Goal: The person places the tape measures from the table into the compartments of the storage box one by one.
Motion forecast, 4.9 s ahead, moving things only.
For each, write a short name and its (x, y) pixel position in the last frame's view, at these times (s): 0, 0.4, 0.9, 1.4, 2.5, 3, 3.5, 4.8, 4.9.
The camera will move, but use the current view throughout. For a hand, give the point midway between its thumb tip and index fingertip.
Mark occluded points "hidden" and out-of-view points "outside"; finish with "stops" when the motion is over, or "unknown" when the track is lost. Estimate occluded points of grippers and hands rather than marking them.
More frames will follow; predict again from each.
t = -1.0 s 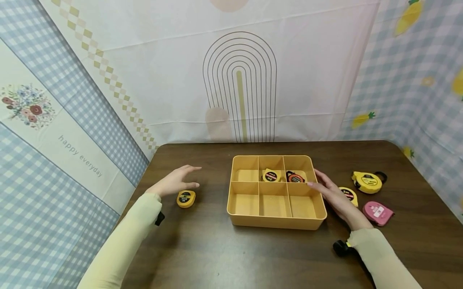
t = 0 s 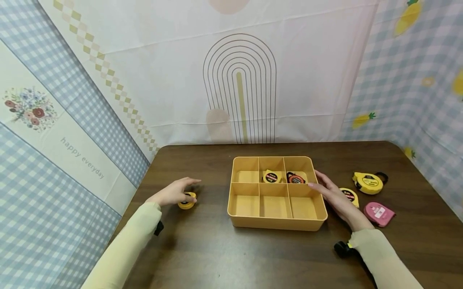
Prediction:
small yellow tape measure: (187, 201) (187, 201) (187, 200) (188, 199) (187, 196) (189, 194) stops
left hand: (200, 190) (201, 192) (199, 195) (194, 200) (192, 198) (195, 196) (196, 195) (194, 192) (194, 192)

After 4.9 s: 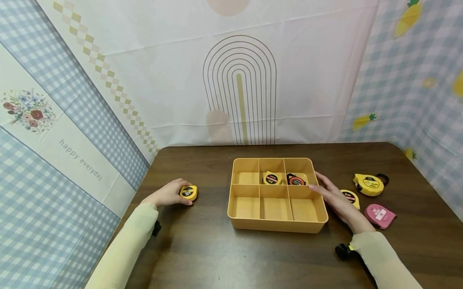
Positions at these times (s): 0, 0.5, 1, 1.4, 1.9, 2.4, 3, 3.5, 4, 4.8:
small yellow tape measure: (188, 193) (187, 189) (186, 183) (181, 177) (178, 169) (177, 164) (181, 163) (186, 160) (194, 157) (202, 155)
left hand: (194, 193) (194, 191) (191, 185) (187, 178) (183, 171) (182, 166) (186, 166) (193, 164) (199, 161) (207, 157)

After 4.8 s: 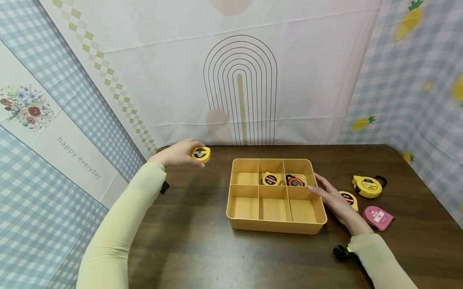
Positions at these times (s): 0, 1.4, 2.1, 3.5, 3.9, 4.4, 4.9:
small yellow tape measure: (201, 154) (216, 152) (221, 153) (231, 153) (235, 152) (237, 156) (239, 160)
left hand: (206, 156) (221, 156) (227, 156) (236, 157) (241, 156) (242, 160) (244, 163)

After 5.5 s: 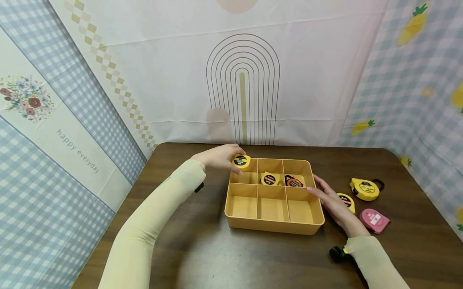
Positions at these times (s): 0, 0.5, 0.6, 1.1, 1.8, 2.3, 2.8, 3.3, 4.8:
small yellow tape measure: (241, 162) (244, 163) (244, 164) (246, 166) (247, 167) (248, 169) (248, 169) (248, 168) (243, 181)

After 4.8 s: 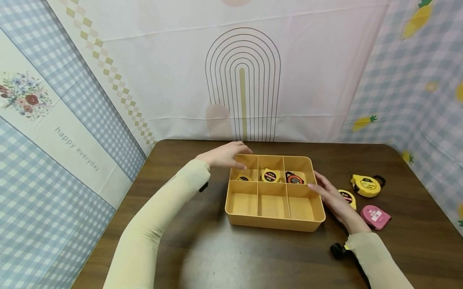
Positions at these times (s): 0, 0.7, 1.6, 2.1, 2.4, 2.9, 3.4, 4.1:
left hand: (251, 161) (248, 155) (241, 155) (238, 158) (237, 158) (236, 165) (236, 168) (236, 171)

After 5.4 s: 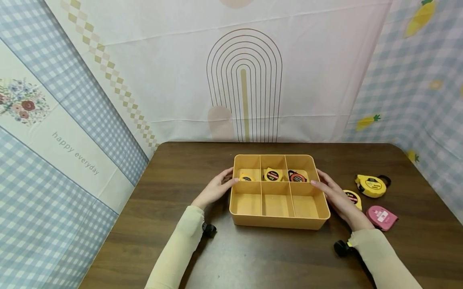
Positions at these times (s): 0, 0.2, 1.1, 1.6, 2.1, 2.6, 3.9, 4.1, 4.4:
right hand: (315, 174) (315, 173) (315, 172) (315, 172) (315, 172) (315, 172) (316, 167) (318, 166) (325, 165)

